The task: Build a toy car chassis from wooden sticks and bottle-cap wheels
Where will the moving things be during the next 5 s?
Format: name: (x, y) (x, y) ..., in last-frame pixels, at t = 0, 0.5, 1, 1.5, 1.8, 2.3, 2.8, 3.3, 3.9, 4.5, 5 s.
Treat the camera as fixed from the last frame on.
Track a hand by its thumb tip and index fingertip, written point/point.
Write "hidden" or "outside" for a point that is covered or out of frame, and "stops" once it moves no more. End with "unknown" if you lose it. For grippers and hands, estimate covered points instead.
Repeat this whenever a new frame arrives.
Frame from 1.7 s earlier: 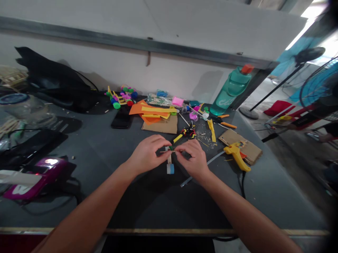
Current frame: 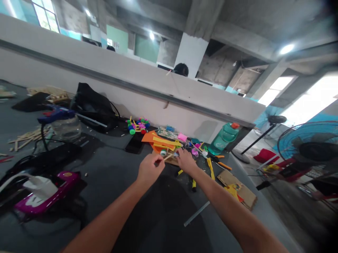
thin wooden stick: (166, 158) (172, 168) (174, 172) (173, 171) (175, 166) (179, 169) (181, 171) stops
yellow, red and black snips: (191, 179) (191, 179) (191, 179) (204, 171) (215, 177) (202, 188) (199, 189) (199, 190) stops
left hand: (161, 161)/(162, 164) (166, 170)/(168, 173) (169, 174)/(170, 177) (169, 172)/(169, 176) (172, 169)/(171, 172) (176, 170)/(175, 174) (177, 173)/(177, 177) (179, 173)/(176, 177) (179, 174)/(177, 178) (180, 172)/(178, 181) (179, 173)/(176, 182)
right hand: (178, 157)/(177, 153) (178, 182)/(179, 171) (182, 183)/(198, 170) (195, 178)/(201, 172) (207, 190)/(199, 182) (198, 215)/(191, 204) (198, 217)/(189, 202) (198, 219)/(189, 204) (199, 220)/(188, 203) (199, 221)/(191, 206) (198, 222)/(191, 209)

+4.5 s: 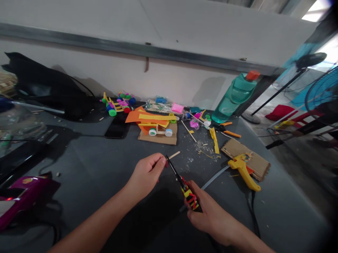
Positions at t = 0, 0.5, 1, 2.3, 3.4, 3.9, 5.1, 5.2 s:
thin wooden stick: (172, 156) (171, 156) (172, 157) (177, 154) (179, 153) stops
yellow, red and black snips: (188, 194) (188, 194) (188, 195) (190, 188) (192, 187) stops
left hand: (166, 159)/(165, 170) (165, 161)/(162, 172) (164, 164)/(164, 169) (168, 160)/(167, 167) (171, 159)/(170, 165) (169, 160)/(169, 166) (171, 161)/(172, 165) (171, 162)/(172, 166)
right hand: (193, 215)/(182, 199) (191, 219)/(182, 202) (190, 219)/(183, 203) (189, 208)/(184, 190) (190, 207)/(185, 186) (190, 206)/(184, 187) (192, 208)/(184, 185) (192, 208)/(184, 184)

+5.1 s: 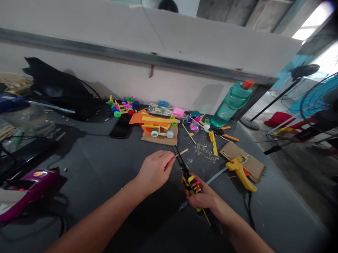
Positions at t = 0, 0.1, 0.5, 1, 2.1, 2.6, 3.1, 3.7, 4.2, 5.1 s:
thin wooden stick: (181, 153) (181, 153) (183, 153) (181, 153) (183, 152) (183, 154) (184, 155) (183, 154) (185, 154) (173, 156)

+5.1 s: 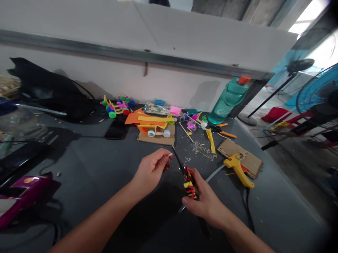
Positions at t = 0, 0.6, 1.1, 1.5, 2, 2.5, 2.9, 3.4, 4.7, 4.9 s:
thin wooden stick: (169, 156) (165, 157) (164, 158) (165, 159) (163, 160) (166, 161) (165, 160) (162, 159) (162, 160) (166, 161)
left hand: (169, 157)/(172, 161) (168, 157)/(170, 167) (168, 158)/(168, 169) (168, 160)/(166, 171) (167, 161)/(168, 170) (168, 160)/(168, 168) (166, 159)/(169, 168) (166, 159)/(165, 170) (166, 163)/(164, 173) (167, 161)/(167, 169)
right hand: (184, 199)/(183, 177) (186, 198)/(186, 182) (186, 201)/(185, 185) (187, 199)/(187, 184) (185, 200)/(185, 184) (186, 197)/(188, 185) (185, 198)/(187, 184) (185, 202)/(184, 185) (189, 200)/(188, 186) (187, 197)/(188, 185)

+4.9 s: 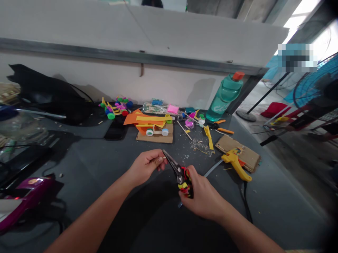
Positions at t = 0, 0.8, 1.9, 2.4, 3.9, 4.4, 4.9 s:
left hand: (164, 158)/(165, 166) (164, 158)/(165, 165) (162, 158)/(165, 165) (164, 155)/(165, 157) stops

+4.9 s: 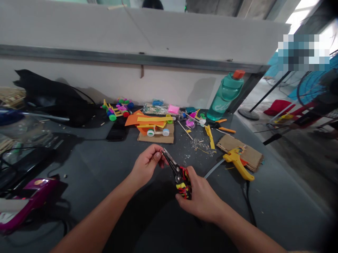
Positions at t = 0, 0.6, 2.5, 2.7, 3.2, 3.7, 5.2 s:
yellow, red and black snips: (182, 181) (186, 179) (193, 144) stops
left hand: (164, 152)/(164, 156) (162, 153)/(162, 158) (158, 155)/(160, 152) (161, 158)/(162, 158) (163, 158)/(164, 160) (164, 158)/(165, 159) (165, 150)/(165, 153)
right hand: (180, 194)/(184, 181) (183, 190)/(187, 178) (196, 146)/(197, 142) (185, 148)/(181, 140) (179, 149)/(178, 151) (168, 157)/(166, 157) (183, 155)/(200, 140)

